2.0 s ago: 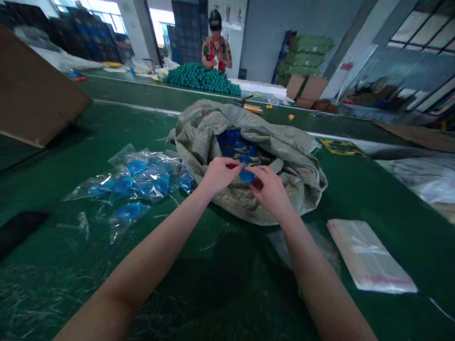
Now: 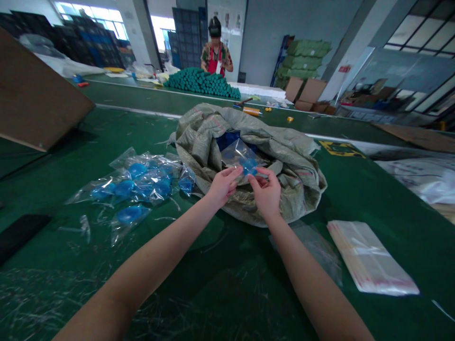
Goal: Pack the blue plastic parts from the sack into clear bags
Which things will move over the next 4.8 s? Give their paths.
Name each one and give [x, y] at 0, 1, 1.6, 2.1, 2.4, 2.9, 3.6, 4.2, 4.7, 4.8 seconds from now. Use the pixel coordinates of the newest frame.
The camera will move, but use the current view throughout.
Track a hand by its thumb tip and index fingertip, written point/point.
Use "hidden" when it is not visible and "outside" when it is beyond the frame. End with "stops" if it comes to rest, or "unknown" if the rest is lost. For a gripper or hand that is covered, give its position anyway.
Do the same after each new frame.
round blue plastic part: [250, 167] [250, 172] [249, 175] [249, 179] [248, 179] [240, 177] [242, 180] [243, 182] [251, 198] [250, 199]
clear self-seal plastic bag: [239, 157] [243, 167] [246, 173] [246, 177] [246, 178] [240, 178] [242, 182] [243, 183] [251, 192] [251, 193]
left hand: [243, 168]/[243, 169] [247, 173]/[236, 173] [244, 174]/[242, 173] [242, 177]/[242, 180] [242, 176]/[242, 178] [233, 166]/[233, 171] [235, 167]/[234, 173] [241, 168]/[241, 167] [247, 173]/[241, 176] [251, 176]/[244, 180]
right hand: [250, 176]/[255, 172] [249, 180]/[255, 176] [246, 179]/[252, 170] [246, 182]/[250, 176] [245, 182]/[247, 176] [248, 185]/[245, 177] [251, 186]/[248, 184] [255, 179]/[252, 184] [258, 183]/[255, 187] [260, 184]/[256, 187]

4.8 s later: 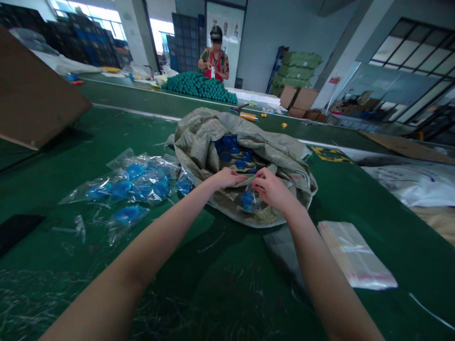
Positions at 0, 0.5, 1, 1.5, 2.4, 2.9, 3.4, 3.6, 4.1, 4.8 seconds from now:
round blue plastic part: [247, 200] [249, 199] [237, 183] [234, 181] [245, 183] [243, 183] [241, 177] [246, 183] [250, 177] [255, 177]
clear self-seal plastic bag: [247, 194] [250, 195] [240, 182] [238, 181] [245, 181] [245, 182] [242, 179] [245, 184] [250, 182] [251, 179]
left hand: [248, 178]/[240, 182] [255, 181]/[252, 183] [244, 166]/[245, 169] [239, 162]/[239, 165] [238, 180]/[238, 172] [242, 175]/[242, 175] [243, 169]/[241, 170] [238, 167]/[236, 167] [245, 181]/[242, 187] [236, 172]/[240, 181]
right hand: [256, 186]/[252, 189] [262, 188]/[258, 191] [257, 187]/[254, 182] [245, 177]/[248, 170] [255, 167]/[255, 169] [258, 167]/[259, 168] [248, 177]/[249, 175] [250, 172]/[250, 173] [255, 166]/[254, 167] [260, 161]/[260, 164]

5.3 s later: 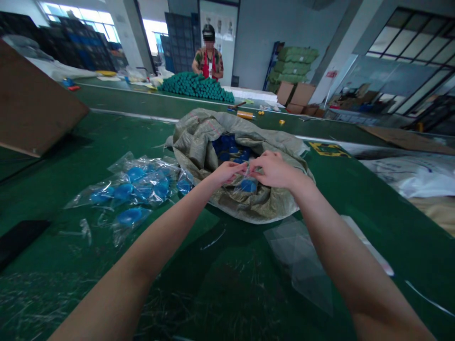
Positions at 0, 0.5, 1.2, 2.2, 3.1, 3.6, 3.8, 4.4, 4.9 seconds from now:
round blue plastic part: [247, 186] [243, 189] [243, 193] [241, 192] [235, 190] stops
clear self-seal plastic bag: [247, 181] [243, 186] [243, 189] [242, 186] [238, 183] [235, 182] stops
left hand: [249, 164]/[248, 171] [244, 178]/[246, 176] [243, 183]/[242, 177] [236, 177]/[236, 177] [232, 174]/[231, 174] [229, 173]/[228, 173] stops
right hand: [252, 175]/[249, 175] [248, 185]/[246, 185] [245, 187]/[240, 175] [257, 179]/[250, 171] [250, 180]/[252, 179] [245, 180]/[244, 179] [243, 186]/[240, 184] [240, 188]/[240, 189] [243, 183]/[243, 179]

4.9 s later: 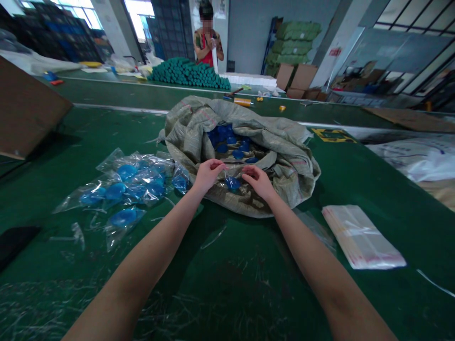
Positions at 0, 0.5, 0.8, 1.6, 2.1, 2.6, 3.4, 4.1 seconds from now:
left hand: [225, 165]/[225, 166] [234, 167]/[234, 165] [245, 167]/[245, 167] stops
right hand: [242, 176]/[243, 171] [246, 167]/[243, 169] [245, 169]/[242, 170] stops

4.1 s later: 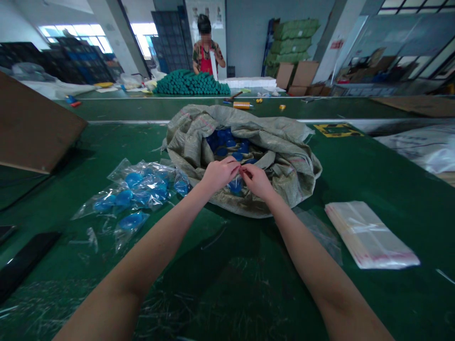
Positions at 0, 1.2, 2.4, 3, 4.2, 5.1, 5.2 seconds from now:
left hand: [238, 168]/[238, 168] [240, 169]/[240, 169] [230, 158]/[230, 160] [164, 169]/[158, 171] [230, 168]/[231, 166] [226, 169]/[232, 171] [225, 169]/[232, 171]
right hand: [242, 173]/[238, 173] [242, 173]/[238, 173] [244, 169]/[243, 171] [250, 165]/[250, 168] [249, 170]/[248, 167] [251, 171]/[247, 171] [251, 171]/[246, 171]

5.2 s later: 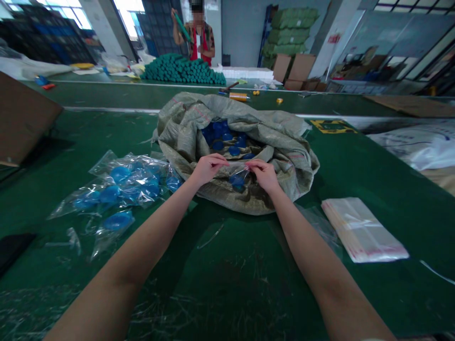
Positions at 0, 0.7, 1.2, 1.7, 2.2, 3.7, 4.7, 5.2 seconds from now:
round blue plastic part: [237, 181] [238, 181] [237, 180] [238, 180] [239, 180] [227, 172] hidden hidden
clear self-seal plastic bag: [237, 175] [238, 175] [237, 175] [238, 174] [239, 175] [230, 166] hidden hidden
left hand: [223, 163]/[229, 166] [224, 163]/[229, 166] [222, 165]/[225, 168] [224, 164]/[227, 163] [224, 156]/[226, 155] [214, 155]/[219, 155] [290, 238]/[291, 230] [285, 217]/[284, 210]
right hand: [250, 166]/[245, 166] [249, 163]/[246, 166] [246, 167]/[250, 163] [248, 165]/[251, 162] [249, 165]/[251, 162] [251, 159]/[251, 157] [338, 135]/[324, 137] [296, 205]/[300, 205]

